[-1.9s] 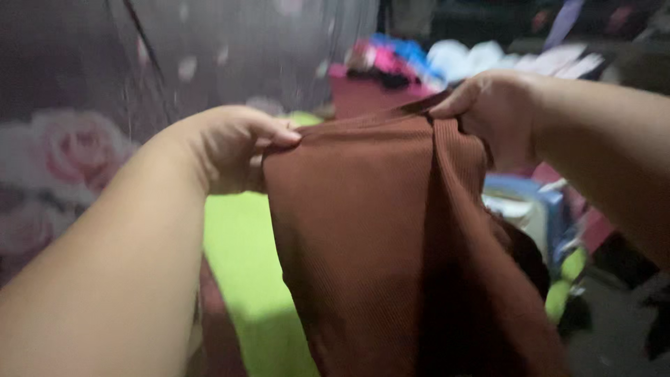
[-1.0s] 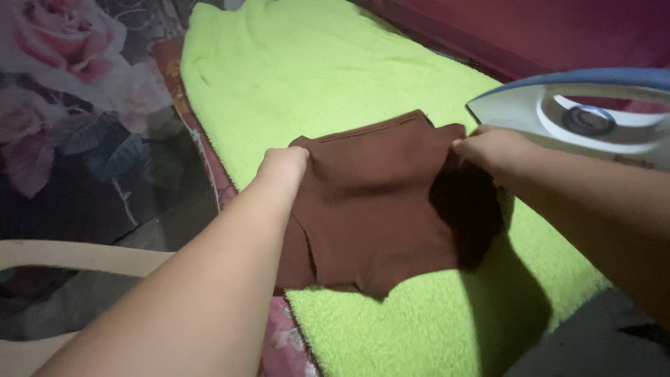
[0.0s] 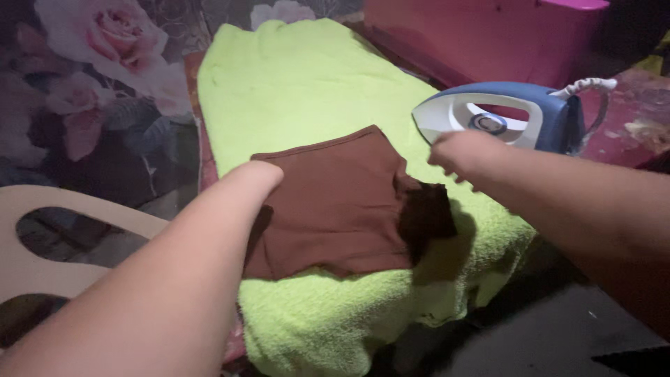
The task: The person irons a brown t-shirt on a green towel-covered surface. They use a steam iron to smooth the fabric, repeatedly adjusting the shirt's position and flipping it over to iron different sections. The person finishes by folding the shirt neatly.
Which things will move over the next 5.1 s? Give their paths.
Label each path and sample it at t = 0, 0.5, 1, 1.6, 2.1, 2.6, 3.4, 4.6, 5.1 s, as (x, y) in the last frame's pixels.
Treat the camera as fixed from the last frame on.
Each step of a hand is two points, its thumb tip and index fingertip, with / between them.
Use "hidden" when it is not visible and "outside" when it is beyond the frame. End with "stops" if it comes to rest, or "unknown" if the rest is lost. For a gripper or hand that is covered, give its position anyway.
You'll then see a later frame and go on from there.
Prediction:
brown t-shirt: (337, 207) (348, 231) (334, 210) (334, 186) (330, 188) (345, 202) (346, 206) (345, 206) (318, 204)
white and blue steam iron: (500, 124) (500, 124) (500, 124) (500, 124) (494, 145) (419, 139) (396, 156) (420, 143) (381, 192)
left hand: (271, 185)/(266, 190) (282, 165)/(277, 163) (277, 146)/(273, 130) (359, 211)/(336, 183) (392, 238)/(390, 211) (327, 178)/(331, 180) (329, 192)/(332, 168) (293, 180)/(287, 176) (284, 209)/(264, 187)
right hand: (430, 162)/(432, 160) (394, 158)/(384, 152) (355, 125)/(370, 101) (465, 110)/(449, 67) (499, 122)/(488, 80) (427, 108)/(404, 56) (375, 118)/(348, 95) (372, 121)/(347, 96) (355, 170)/(323, 145)

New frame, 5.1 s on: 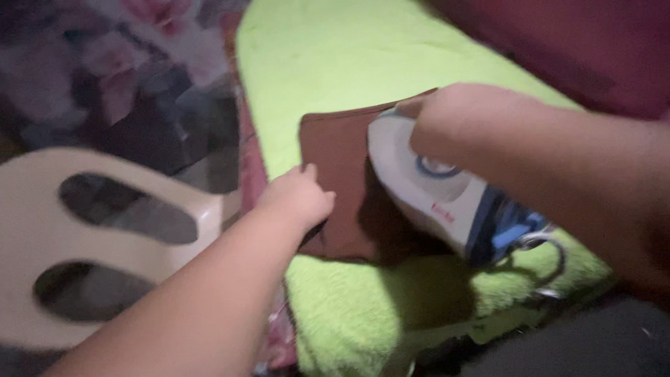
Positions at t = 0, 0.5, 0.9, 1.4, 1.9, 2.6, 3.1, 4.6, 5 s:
brown t-shirt: (366, 194) (356, 203) (409, 208) (341, 128) (413, 71) (360, 78) (360, 96) (366, 100) (388, 111)
white and blue steam iron: (445, 188) (442, 201) (443, 151) (406, 80) outside outside outside outside outside
left hand: (330, 196)/(307, 169) (328, 196)/(308, 162) (357, 186)/(351, 152) (312, 117)/(297, 108) (330, 66)/(315, 63) (293, 44)/(306, 54) (302, 95)/(297, 87) (317, 33)/(312, 44) (312, 18)/(306, 24)
right hand: (427, 164)/(386, 130) (423, 163)/(386, 129) (421, 110)/(382, 85) (376, 39)/(348, 21) outside outside outside outside outside

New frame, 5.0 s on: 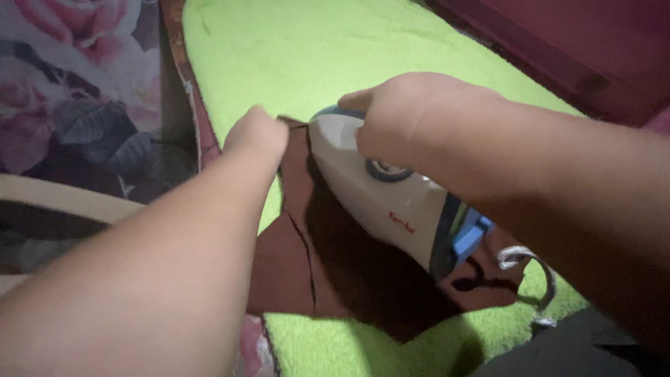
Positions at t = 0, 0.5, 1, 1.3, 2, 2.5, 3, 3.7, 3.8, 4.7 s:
brown t-shirt: (351, 236) (342, 240) (335, 228) (338, 233) (368, 217) (398, 238) (377, 221) (377, 224) (381, 217) (402, 223)
white and blue steam iron: (398, 191) (398, 199) (404, 212) (409, 208) (488, 241) (451, 161) (484, 206) (522, 251) (515, 234) outside
left hand: (273, 129)/(266, 124) (292, 179)/(285, 152) (291, 190)/(286, 154) (289, 192)/(284, 157) (340, 169)/(337, 143) (371, 157)/(360, 135) (377, 167)/(360, 139) (375, 160)/(354, 130) (378, 164)/(363, 141) (394, 156)/(383, 112)
right hand: (387, 141)/(349, 103) (382, 145)/(344, 105) (390, 161)/(348, 117) (392, 160)/(351, 118) (508, 175)/(453, 115) (451, 106)/(415, 69) (468, 143)/(438, 89) (508, 177)/(468, 121) (493, 164)/(457, 113) outside

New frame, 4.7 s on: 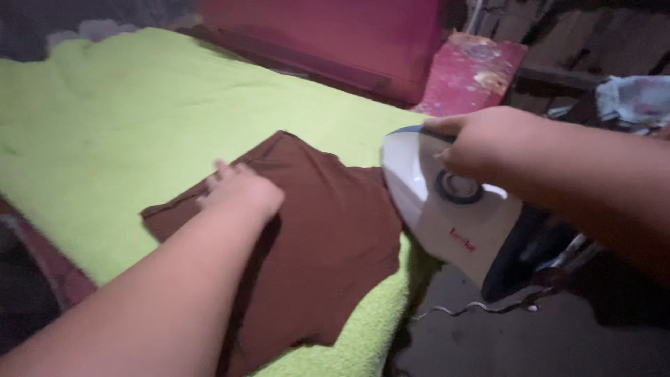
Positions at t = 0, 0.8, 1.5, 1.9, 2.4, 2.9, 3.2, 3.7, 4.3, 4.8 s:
brown t-shirt: (298, 246) (287, 181) (342, 231) (316, 240) (308, 245) (305, 248) (293, 247) (279, 259) (274, 259) (280, 257)
white and blue steam iron: (466, 207) (499, 175) (492, 180) (456, 182) (405, 187) (407, 182) (395, 177) (354, 189) (359, 203) (342, 178)
left hand: (264, 196)/(239, 162) (382, 178)/(383, 170) (368, 160)/(372, 143) (316, 161)/(316, 158) (319, 200)/(304, 170) (316, 200)/(302, 170) (301, 201)/(288, 172) (207, 218)/(198, 206) (212, 220)/(197, 198) (211, 216)/(192, 192)
right hand: (449, 165)/(422, 128) (481, 126)/(467, 90) (466, 127)/(458, 97) (437, 124)/(410, 91) (375, 166)/(341, 135) (374, 167)/(341, 136) (371, 181)/(336, 146) (313, 151)/(278, 126) (316, 163)/(278, 137) (304, 146)/(265, 120)

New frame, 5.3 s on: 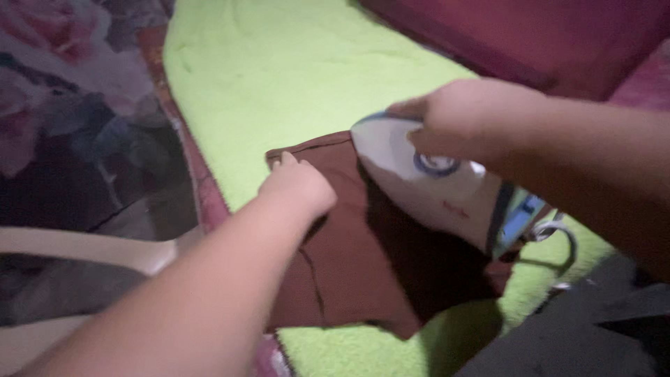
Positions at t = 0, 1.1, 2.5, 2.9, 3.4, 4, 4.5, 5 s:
brown t-shirt: (372, 236) (379, 246) (367, 273) (333, 264) (339, 273) (270, 251) (314, 174) (314, 259)
white and blue steam iron: (445, 183) (418, 185) (372, 207) (386, 241) (380, 235) (403, 299) (425, 342) (416, 245)
left hand: (320, 185)/(302, 159) (311, 240)/(290, 205) (282, 255)/(282, 244) (282, 255)/(282, 237) (283, 254)/(280, 244) (289, 243)/(291, 219) (279, 263)/(277, 245) (258, 279)/(245, 262)
right hand: (424, 140)/(395, 111) (397, 150)/(358, 114) (335, 169)/(299, 139) (346, 202)/(317, 165) (347, 199)/(310, 155) (363, 269)/(306, 230) (385, 315)/(323, 272) (376, 195)/(336, 158)

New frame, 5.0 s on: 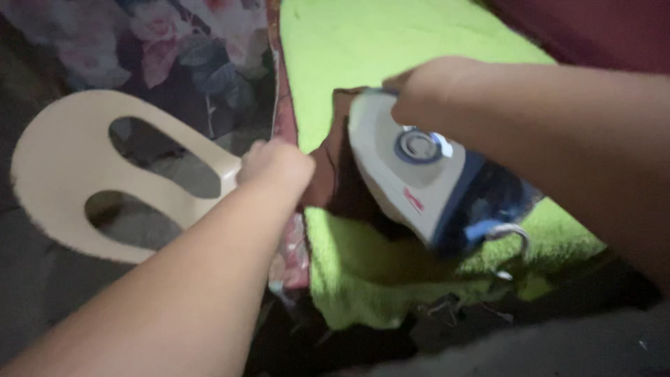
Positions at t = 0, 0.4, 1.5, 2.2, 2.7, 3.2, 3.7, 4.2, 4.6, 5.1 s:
brown t-shirt: (345, 173) (386, 195) (393, 189) (428, 171) (372, 186) (418, 178) (414, 172) (410, 177) stops
white and blue steam iron: (431, 170) (419, 148) (440, 141) (509, 137) (468, 180) (508, 122) (542, 149) (529, 146) (534, 153) (561, 170)
left hand: (298, 169)/(292, 158) (337, 157)/(336, 157) (344, 147)/(344, 150) (387, 115)/(380, 93) (336, 136)/(330, 121) (365, 125)/(361, 102) (363, 130)/(363, 110) (364, 120)/(356, 100) stops
right hand: (406, 112)/(384, 82) (401, 101)/(380, 75) (429, 87)/(415, 59) (469, 88)/(458, 52) (471, 128)/(455, 93) (502, 75)/(485, 39) (526, 104)/(506, 67) (531, 91)/(508, 59) (539, 112)/(510, 76) (574, 118)/(541, 85)

